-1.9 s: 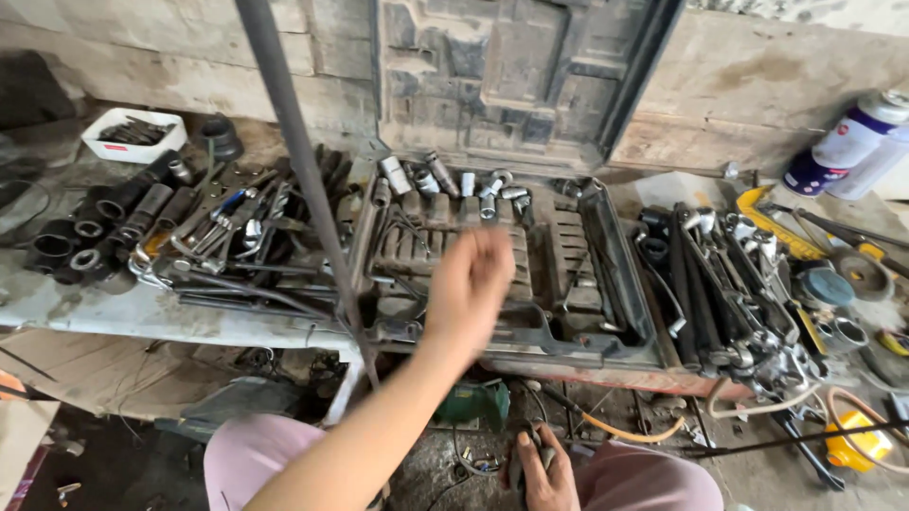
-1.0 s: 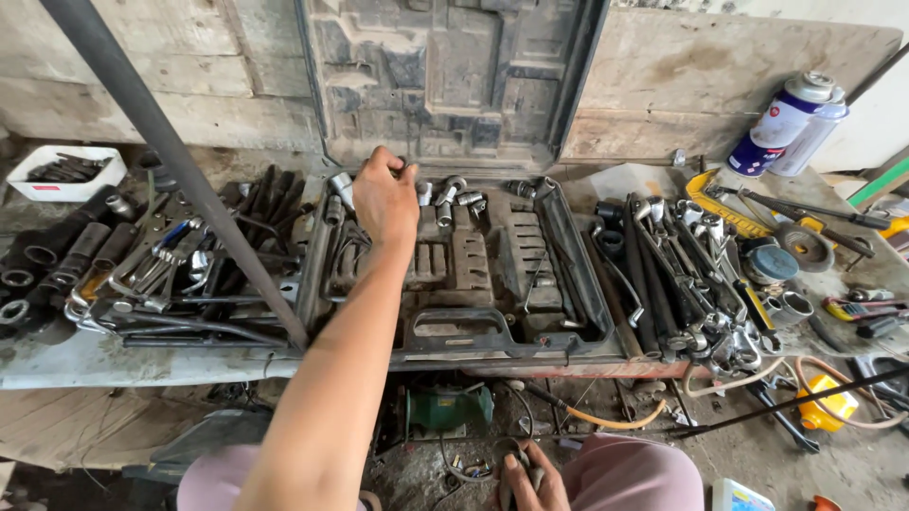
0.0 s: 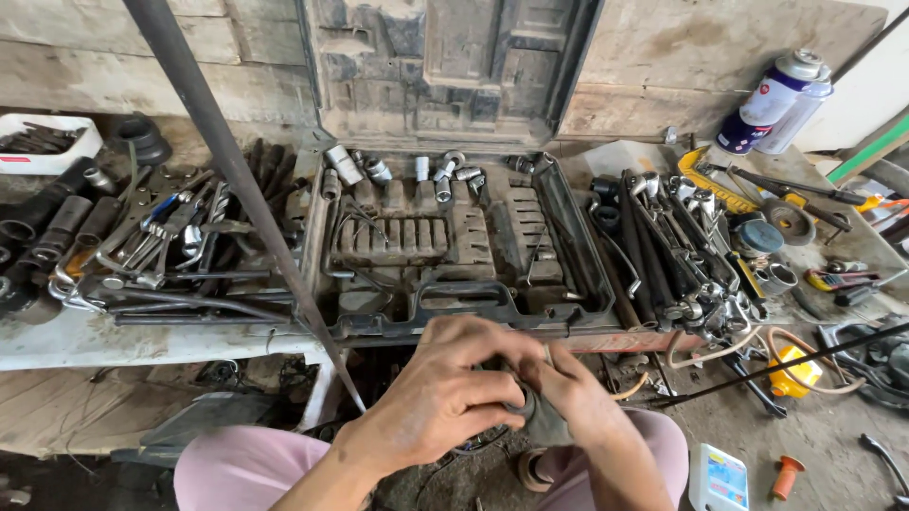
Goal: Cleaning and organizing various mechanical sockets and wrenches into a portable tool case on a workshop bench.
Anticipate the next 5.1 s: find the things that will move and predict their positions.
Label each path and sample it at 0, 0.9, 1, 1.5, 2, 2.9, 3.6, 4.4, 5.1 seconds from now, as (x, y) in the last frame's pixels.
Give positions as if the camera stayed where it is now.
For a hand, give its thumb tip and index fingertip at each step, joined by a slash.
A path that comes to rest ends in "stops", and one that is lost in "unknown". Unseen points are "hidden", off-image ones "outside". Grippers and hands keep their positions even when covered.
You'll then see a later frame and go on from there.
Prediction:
long dark steel socket: hidden (505, 356) (513, 346) (520, 354) (513, 361) (499, 376) (505, 384) (512, 393) (501, 432)
gray cleaning rag: (540, 412) (521, 407) (518, 398) (528, 393) (521, 362) (539, 387) (562, 380) (552, 386) (555, 420)
left hand: (527, 417)/(517, 410) (515, 369)/(550, 327) (526, 362)/(533, 311) (521, 375)/(533, 350) (494, 361)/(501, 358) (483, 362)/(492, 362) (517, 392)/(509, 377) (505, 399)/(512, 397) (504, 397)/(522, 423)
right hand: (526, 377)/(512, 349) (525, 344)/(501, 344) (532, 338)/(514, 329) (544, 332)/(529, 321) (504, 358)/(511, 345) (498, 396)/(528, 375) (537, 374)/(550, 381) (530, 391)/(547, 389) (516, 434)/(543, 414)

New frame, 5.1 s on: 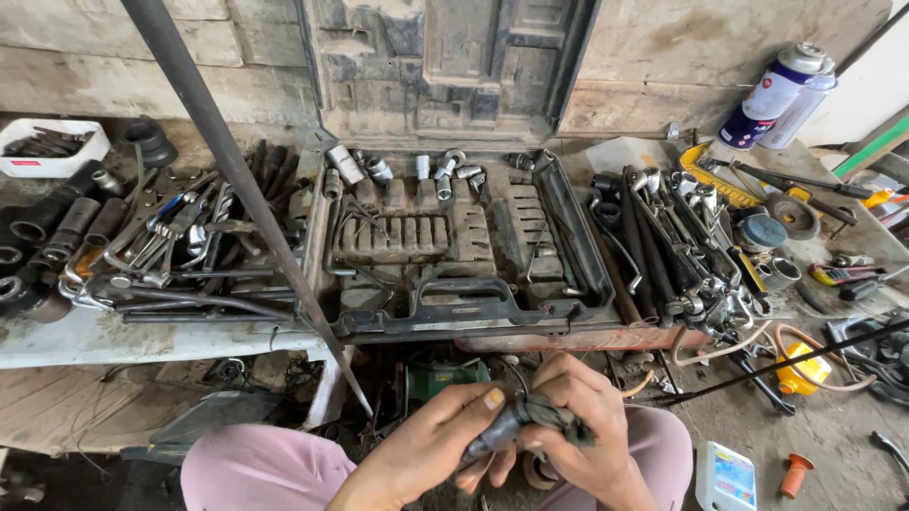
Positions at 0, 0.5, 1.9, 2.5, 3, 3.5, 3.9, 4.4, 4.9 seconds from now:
long dark steel socket: (496, 430) (485, 384) (479, 355) (498, 357) (505, 363) (499, 367) (505, 363) (498, 367) (513, 411)
gray cleaning rag: (551, 417) (546, 376) (527, 409) (532, 394) (535, 404) (540, 411) (535, 408) (542, 389) (545, 433)
left hand: (500, 395)/(518, 421) (479, 342)/(512, 348) (459, 338)/(475, 323) (508, 375)/(505, 338) (510, 378)/(502, 350) (500, 369)/(493, 360) (509, 376)/(501, 361) (513, 380)/(505, 379) (542, 420)/(533, 391)
right hand: (512, 432)/(539, 412) (558, 355)/(547, 344) (511, 400)/(518, 382) (523, 380)/(531, 379) (525, 386)/(532, 381) (511, 392)/(531, 395) (517, 393)/(534, 395) (529, 376)/(540, 377) (544, 373)/(526, 356)

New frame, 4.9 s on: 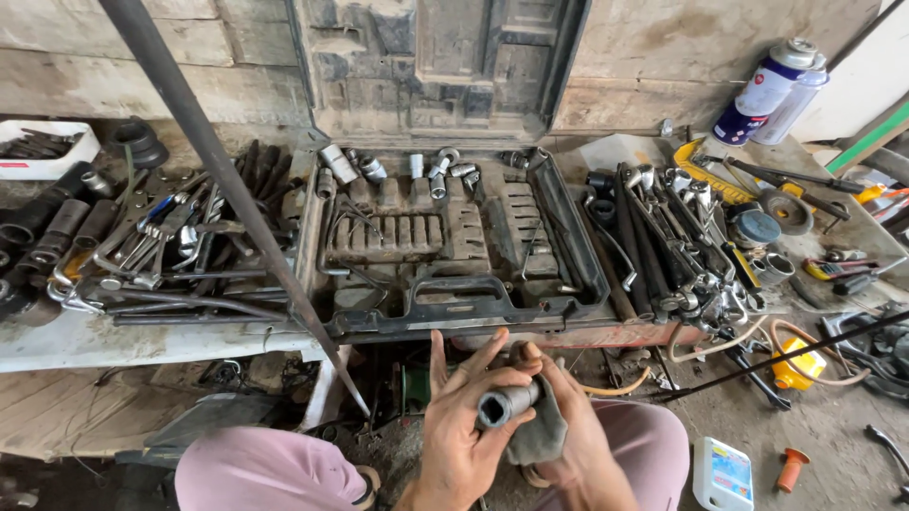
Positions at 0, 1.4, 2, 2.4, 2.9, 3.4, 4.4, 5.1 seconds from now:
long dark steel socket: (504, 405) hidden hidden (43, 225) stops
short chrome socket: (372, 169) (372, 169) (372, 169) (372, 169) (363, 159) (502, 236) (487, 372) (502, 386)
gray cleaning rag: (540, 427) (527, 432) (532, 430) (540, 424) (557, 435) (589, 372) (516, 359) (523, 375)
left hand: (535, 414)/(526, 385) (64, 238)/(23, 241) (92, 254)/(67, 231) (452, 176)/(452, 175) (347, 144)/(346, 159) (497, 249)/(485, 237) (491, 399)/(478, 361) (493, 405)/(496, 378)
right hand: (538, 368)/(521, 351) (534, 412)/(527, 404) (536, 411)/(528, 414) (536, 413)/(530, 422) (551, 422)/(543, 428) (599, 350)/(589, 350) (528, 335)/(515, 336) (537, 343)/(523, 342)

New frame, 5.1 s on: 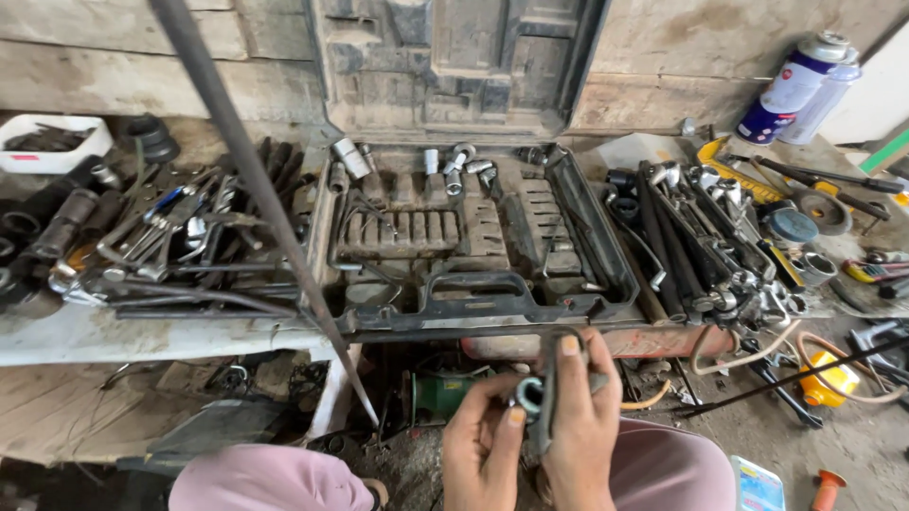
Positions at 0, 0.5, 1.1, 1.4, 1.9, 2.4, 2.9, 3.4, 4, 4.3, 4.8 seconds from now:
short chrome socket: (527, 396) (523, 404) (519, 423) (491, 406) (506, 407) (528, 422) (523, 421) (523, 399) (530, 400) (523, 402) (522, 409)
gray cleaning rag: (554, 383) (550, 387) (548, 381) (528, 410) (543, 446) (557, 446) (560, 450) (558, 434) (566, 424) (561, 430) (555, 438)
left hand: (523, 414)/(524, 386) (511, 421)/(515, 389) (549, 444)/(527, 355) (467, 388)/(512, 386) (502, 403)/(520, 390) (545, 449)/(543, 411) (538, 448)/(526, 406) (534, 427)/(520, 393) (536, 432)/(524, 388) (536, 440)/(528, 380) (538, 450)/(530, 385)
right hand: (568, 349)/(552, 348) (573, 359)/(558, 365) (556, 362)/(547, 349) (527, 401)/(535, 391) (517, 434)/(536, 416) (532, 432)/(552, 402) (538, 436)/(558, 420) (549, 422)/(558, 410) (541, 416)/(556, 400) (531, 416)/(548, 406) (527, 424)/(544, 408)

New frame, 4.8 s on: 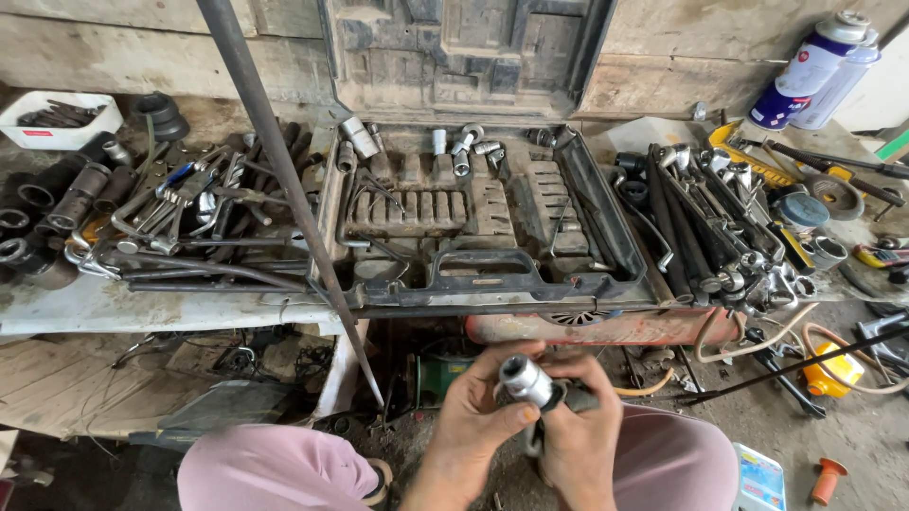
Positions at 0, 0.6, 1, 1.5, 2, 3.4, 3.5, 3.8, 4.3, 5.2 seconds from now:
short chrome socket: (525, 380) (526, 394) (502, 377) (497, 376) (518, 382) (464, 425) (442, 440) (233, 341) outside outside
gray cleaning rag: (558, 409) (540, 452) (581, 401) (545, 399) (533, 443) (499, 415) (487, 421) (493, 404) (549, 419) (535, 427)
left hand: (541, 418)/(535, 356) (540, 434)/(543, 375) (516, 414)/(503, 360) (507, 397)/(511, 355) (523, 395)/(519, 363) (470, 404)/(473, 413) (455, 430)/(465, 419) (234, 322)/(256, 304) outside (293, 299)/(287, 274)
right hand: (531, 394)/(547, 380) (539, 408)/(527, 374) (562, 385)/(575, 380) (508, 417)/(531, 393) (528, 410)/(523, 390) (475, 437)/(498, 418) (467, 446)/(492, 424) (481, 413)/(494, 398) (526, 415)/(528, 420) (516, 422)/(520, 430)

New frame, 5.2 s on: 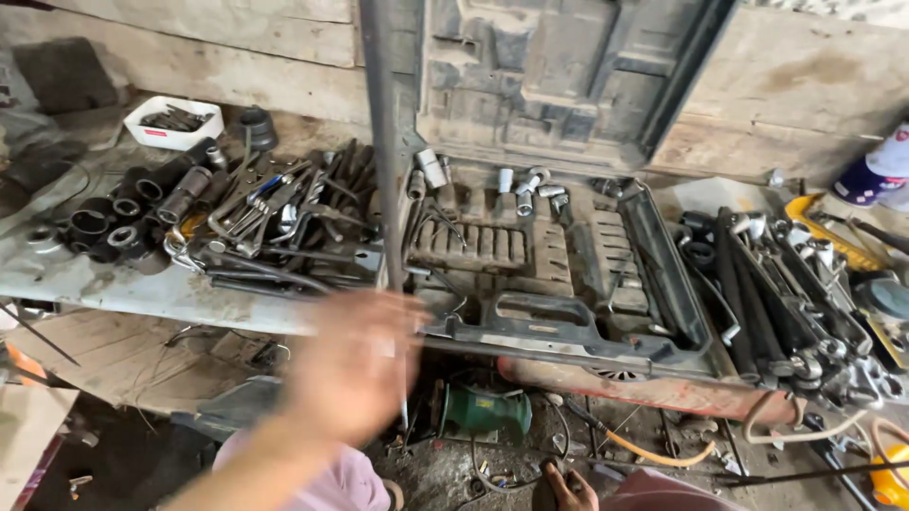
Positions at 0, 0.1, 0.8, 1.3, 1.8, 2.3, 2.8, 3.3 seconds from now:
large chrome socket: (432, 169) (432, 169) (439, 151) (570, 239) (647, 432) (610, 421) (579, 454) (584, 494)
gray cleaning rag: (568, 483) (565, 481) (546, 493) (577, 483) (700, 439) (665, 435) (599, 473) outside
left hand: (384, 324)/(387, 301) (531, 317)/(539, 280) (434, 150)/(424, 157) (551, 231)/(531, 233) (664, 471)/(649, 457) (642, 466)/(601, 391) (621, 500)/(633, 452) outside/(630, 499)
right hand: (549, 473)/(552, 482) (549, 472)/(548, 475) (548, 467)/(551, 468) (562, 487)/(577, 481) (699, 429)/(697, 397) (654, 428)/(656, 410) (612, 427)/(598, 399) (590, 446)/(561, 425)

